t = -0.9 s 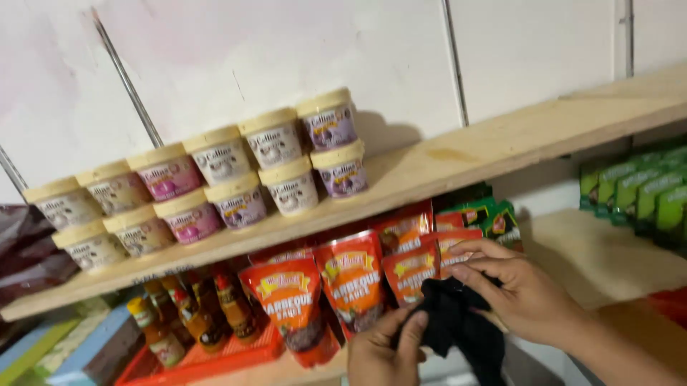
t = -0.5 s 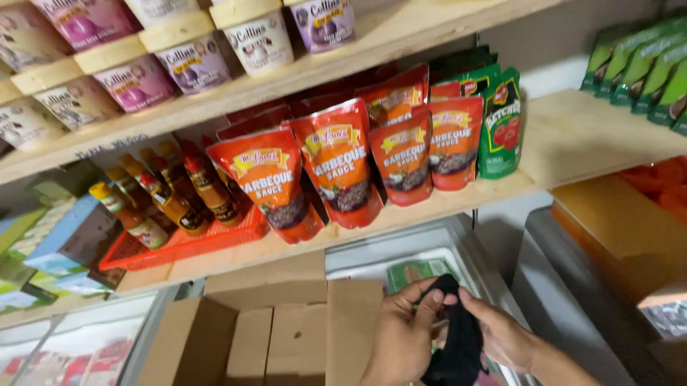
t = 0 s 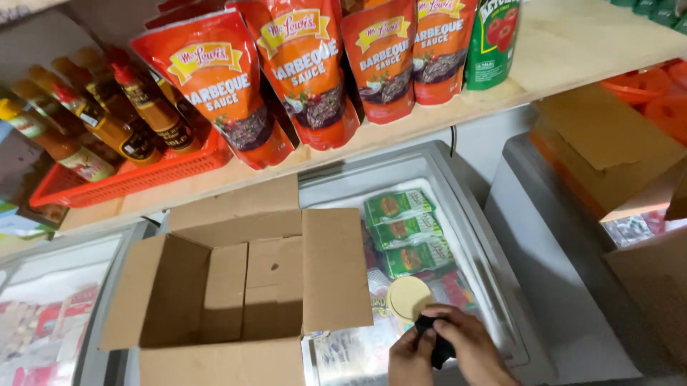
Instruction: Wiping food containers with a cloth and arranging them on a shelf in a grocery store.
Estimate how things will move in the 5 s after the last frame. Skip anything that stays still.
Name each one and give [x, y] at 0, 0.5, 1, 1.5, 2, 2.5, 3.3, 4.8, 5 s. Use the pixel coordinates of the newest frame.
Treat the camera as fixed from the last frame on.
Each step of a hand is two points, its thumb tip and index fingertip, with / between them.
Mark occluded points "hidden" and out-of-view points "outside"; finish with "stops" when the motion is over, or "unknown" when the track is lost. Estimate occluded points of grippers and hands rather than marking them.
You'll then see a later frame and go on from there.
black cloth: [435, 339] [442, 268] [427, 284] [444, 274] [453, 283] [495, 285] outside outside outside
purple Collins tub with cream lid: [409, 300] [409, 300] [415, 280] [420, 268] [437, 268] [445, 244] outside outside outside
left hand: [428, 328]/[433, 322] [420, 313]/[388, 284] [426, 290]/[408, 272] [439, 285]/[424, 265] [414, 268]/[435, 270] [448, 245]/[441, 234] outside outside outside
right hand: [447, 312]/[434, 302] [437, 274]/[441, 258] [422, 301]/[418, 283] [446, 270]/[444, 262] [441, 283]/[443, 273] [485, 272]/[486, 274] outside outside outside

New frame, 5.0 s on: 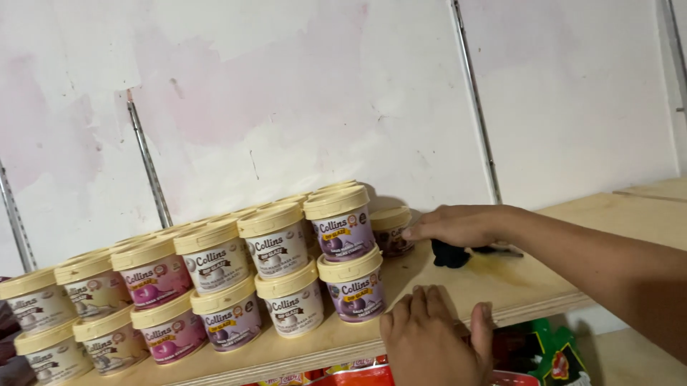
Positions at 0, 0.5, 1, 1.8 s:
black cloth: [452, 254] [467, 234] [506, 292] [537, 267]
left hand: [482, 308]/[432, 293] [450, 233]/[427, 223] [440, 232]/[435, 242] [439, 289]/[429, 282]
right hand: [415, 244]/[417, 215] [459, 200]/[450, 211] [481, 230]/[476, 191] [507, 268]/[480, 255]

